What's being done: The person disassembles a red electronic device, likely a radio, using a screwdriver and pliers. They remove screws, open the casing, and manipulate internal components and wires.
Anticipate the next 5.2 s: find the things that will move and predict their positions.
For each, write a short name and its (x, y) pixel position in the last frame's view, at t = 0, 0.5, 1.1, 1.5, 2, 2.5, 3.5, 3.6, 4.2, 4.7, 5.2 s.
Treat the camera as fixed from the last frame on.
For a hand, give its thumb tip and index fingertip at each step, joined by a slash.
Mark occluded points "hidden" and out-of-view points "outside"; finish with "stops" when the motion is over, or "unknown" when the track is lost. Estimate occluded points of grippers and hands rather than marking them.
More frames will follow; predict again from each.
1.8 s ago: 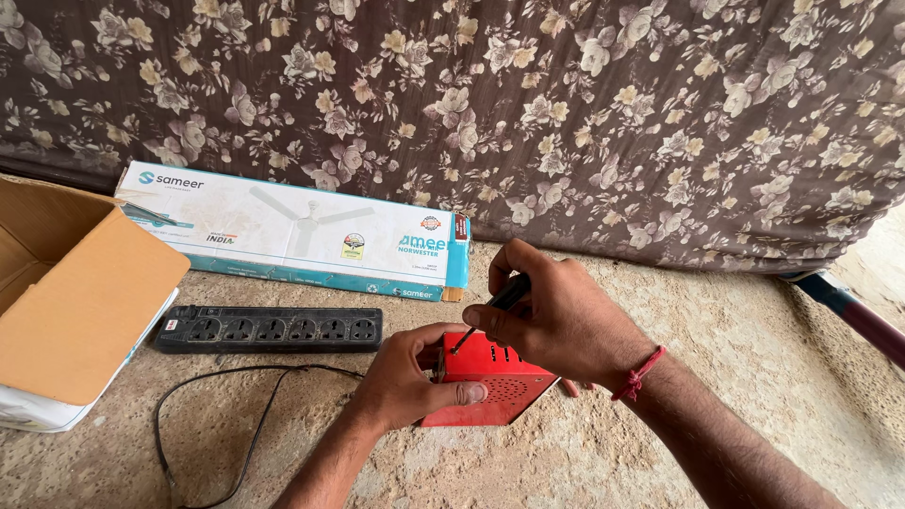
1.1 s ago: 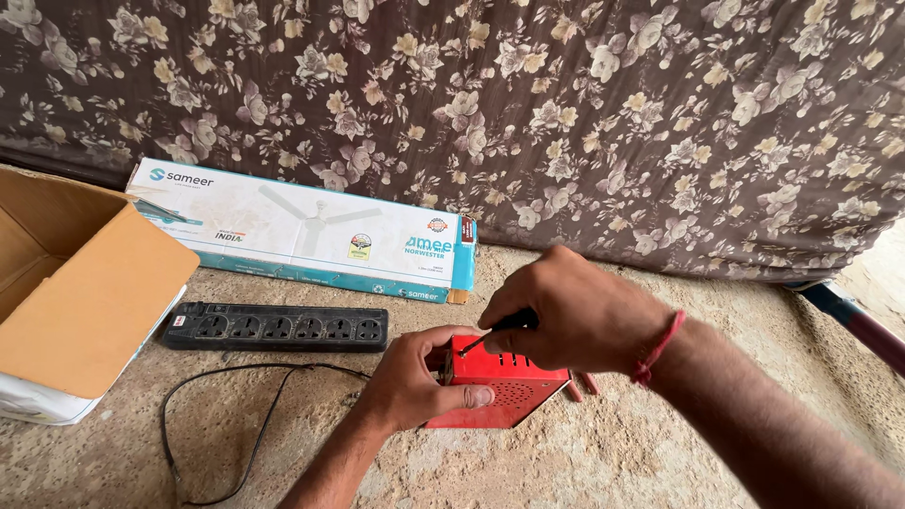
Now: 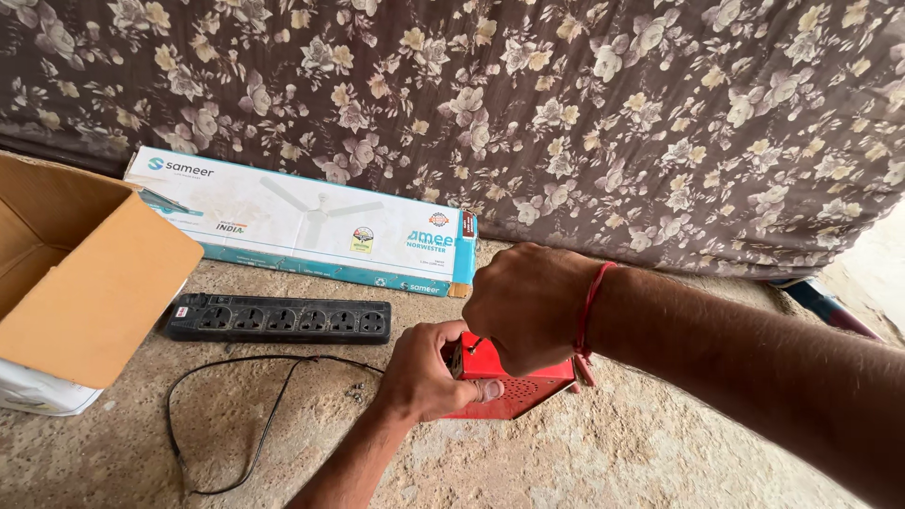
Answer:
black-handled screwdriver: (479, 342) (516, 335) (563, 326) (606, 317) (622, 317) (589, 332) (616, 324) (615, 325) (622, 331) (626, 359) (630, 332)
left hand: (498, 398)/(484, 363) (496, 397)/(481, 362) (495, 403)/(490, 333) (466, 333)/(468, 308) (353, 349)/(358, 338) (369, 356)/(365, 357) (394, 306)/(395, 301) (405, 286)/(407, 283) (542, 305)/(540, 302) (571, 331)/(551, 319) (577, 397)/(542, 311)
right hand: (524, 341)/(524, 331) (504, 335)/(519, 336) (550, 334)/(542, 325) (611, 313)/(586, 318) (629, 318)/(610, 315) (595, 327)/(579, 330) (621, 314)/(604, 321) (611, 317)/(602, 321) (577, 323)/(572, 301) (583, 354)/(575, 327) (596, 335)/(594, 331)

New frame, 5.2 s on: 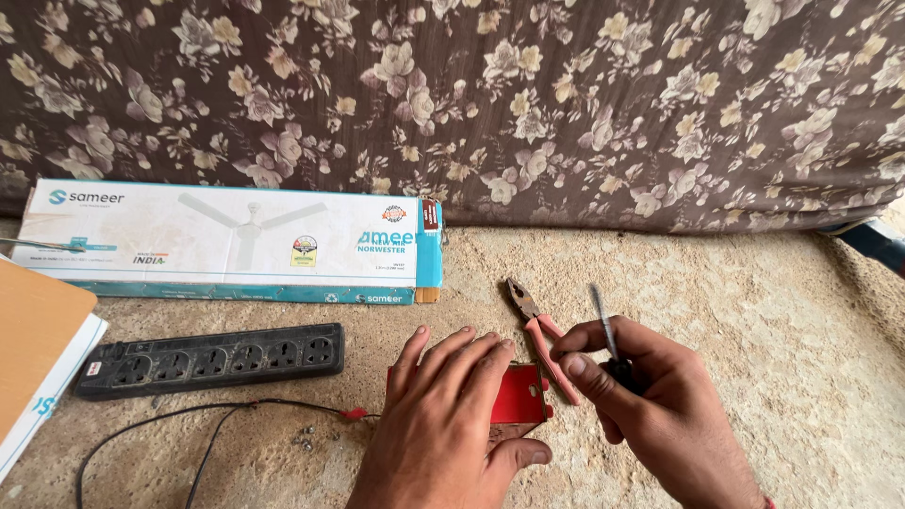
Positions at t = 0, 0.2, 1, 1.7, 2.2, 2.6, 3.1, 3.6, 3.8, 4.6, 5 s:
black-handled screwdriver: (617, 356) (606, 360) (579, 377) (578, 365) (560, 377) (564, 375) (555, 375) (557, 374) (551, 371) (556, 379) (559, 375)
left hand: (547, 456)/(493, 339) (535, 434)/(493, 337) (525, 427)/(499, 350) (525, 424)/(499, 353) (519, 422)/(498, 357) (503, 424)/(497, 351) (498, 418)/(494, 356) (513, 423)/(494, 353) (490, 419)/(495, 354) (518, 424)/(497, 372) (511, 422)/(498, 355)
right hand: (568, 365)/(570, 356) (559, 371)/(558, 359) (533, 384)/(531, 373) (540, 382)/(545, 371) (535, 390)/(541, 359) (540, 393)/(542, 359) (536, 384)/(540, 364) (541, 389)/(539, 365) (534, 388)/(539, 360) (539, 392)/(533, 363) (539, 393)/(541, 365)

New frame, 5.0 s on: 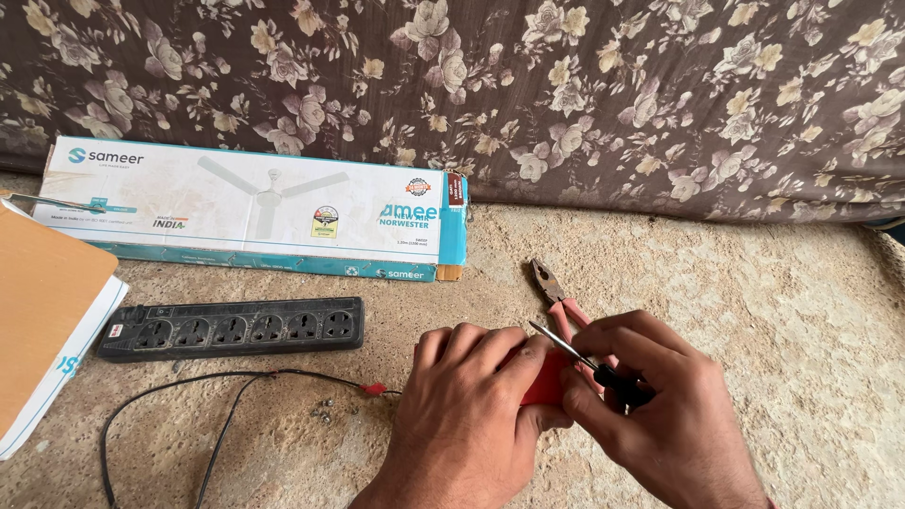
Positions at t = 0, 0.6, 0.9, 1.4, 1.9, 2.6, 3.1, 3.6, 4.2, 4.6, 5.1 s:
black-handled screwdriver: (595, 369) (586, 373) (589, 368) (593, 370) (590, 367) (594, 369) (598, 368) (617, 379) (631, 368) (644, 356) (638, 345)
left hand: (544, 417)/(531, 345) (534, 416)/(529, 362) (531, 412)/(531, 349) (532, 418)/(530, 351) (535, 412)/(531, 353) (560, 417)/(534, 358) (554, 419)/(529, 346) (564, 421)/(527, 335) (535, 420)/(538, 346) (543, 402)/(523, 321) (563, 398)/(535, 332)
right hand: (573, 387)/(576, 357) (566, 384)/(572, 357) (559, 386)/(571, 356) (572, 385)/(577, 361) (564, 381)/(579, 356) (569, 386)/(575, 354) (577, 385)/(578, 359) (592, 398)/(595, 361) (576, 404)/(579, 373) (643, 317)/(600, 329) (652, 341)/(648, 335)

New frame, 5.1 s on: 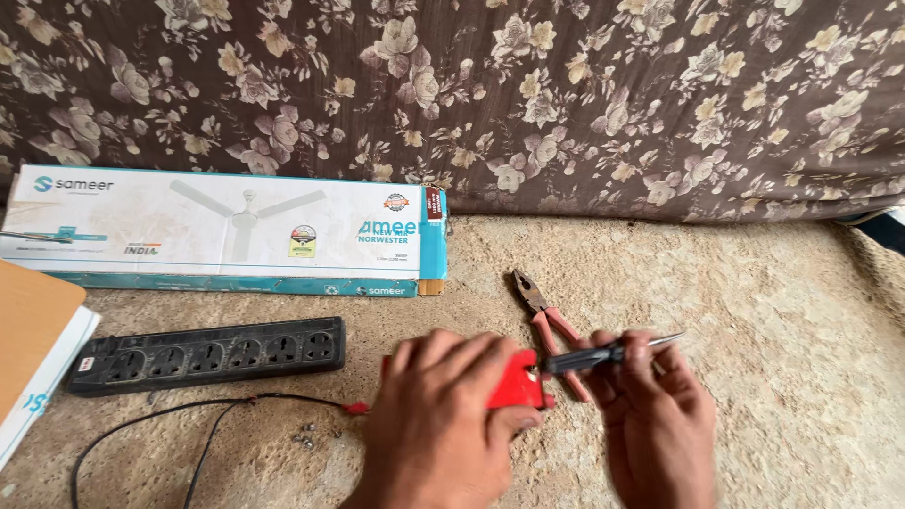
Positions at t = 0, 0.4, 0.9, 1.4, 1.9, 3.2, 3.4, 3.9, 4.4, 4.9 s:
black-handled screwdriver: (608, 352) (598, 355) (606, 342) (638, 344) (673, 338) (541, 389) stops
pink-handled pliers: (546, 321) (546, 321) (546, 321) (546, 321) (546, 321) (546, 321) (553, 337) (604, 359) (620, 396) (565, 405)
left hand: (535, 409)/(506, 344) (532, 411)/(501, 335) (537, 414)/(503, 338) (525, 411)/(507, 344) (533, 408)/(506, 341) (530, 415)/(503, 338) (531, 412)/(503, 336) (526, 410)/(498, 333) (517, 410)/(496, 330) (515, 406)/(504, 336)
right hand: (624, 346)/(622, 341) (637, 350)/(622, 346) (644, 341)/(624, 339) (671, 338)/(644, 330) (699, 333)/(680, 326) (547, 370)/(545, 316) (537, 386)/(556, 333) (657, 379)/(606, 361) (688, 438)/(626, 392) (645, 436)/(602, 402)

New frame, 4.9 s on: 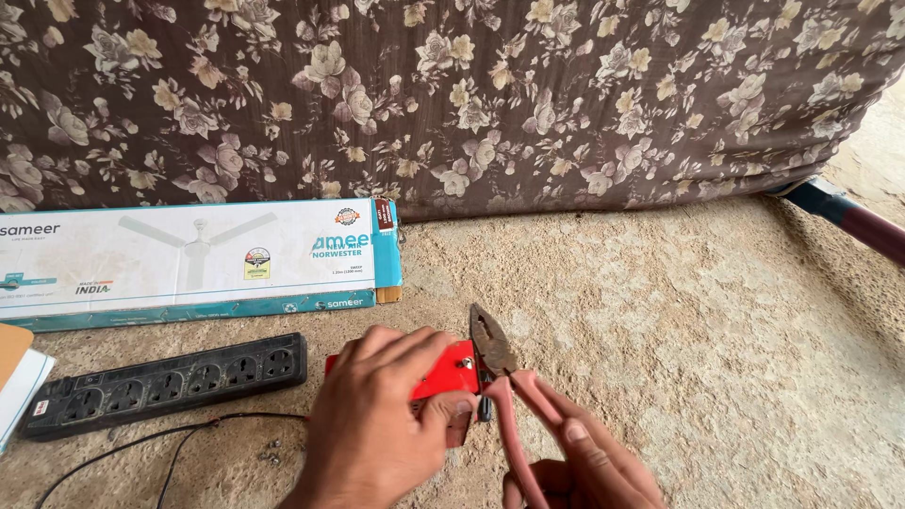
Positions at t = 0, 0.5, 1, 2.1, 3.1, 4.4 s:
pink-handled pliers: (512, 392) (540, 383) (556, 369) (526, 344) stops
left hand: (460, 396)/(446, 331) (456, 405)/(438, 336) (467, 395)/(440, 338) (469, 412)/(448, 344) (444, 412)/(445, 339) (436, 412)/(445, 345)
right hand: (584, 412)/(549, 385) (593, 413)/(550, 380) (584, 380)/(571, 369) (491, 364)/(474, 343) (480, 372)/(472, 359) (479, 374)/(476, 358)

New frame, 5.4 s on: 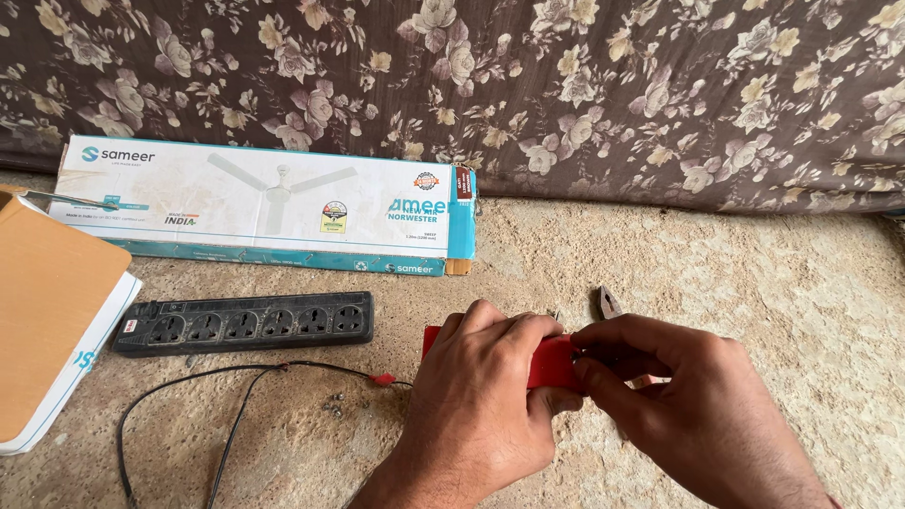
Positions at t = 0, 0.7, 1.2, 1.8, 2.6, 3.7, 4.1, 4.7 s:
pink-handled pliers: (617, 328) (617, 328) (617, 328) (617, 328) (617, 328) (626, 357) (676, 342) (714, 296)
left hand: (540, 400)/(546, 334) (532, 405)/(544, 338) (534, 401)/(544, 333) (527, 399)/(544, 335) (527, 398)/(540, 334) (566, 401)/(544, 325) stops
right hand: (587, 380)/(583, 356) (586, 385)/(578, 343) (582, 378)/(577, 333) (579, 368)/(593, 344) (570, 375)/(563, 343) (613, 402)/(638, 346) (680, 352)/(699, 326) (745, 279)/(742, 245)

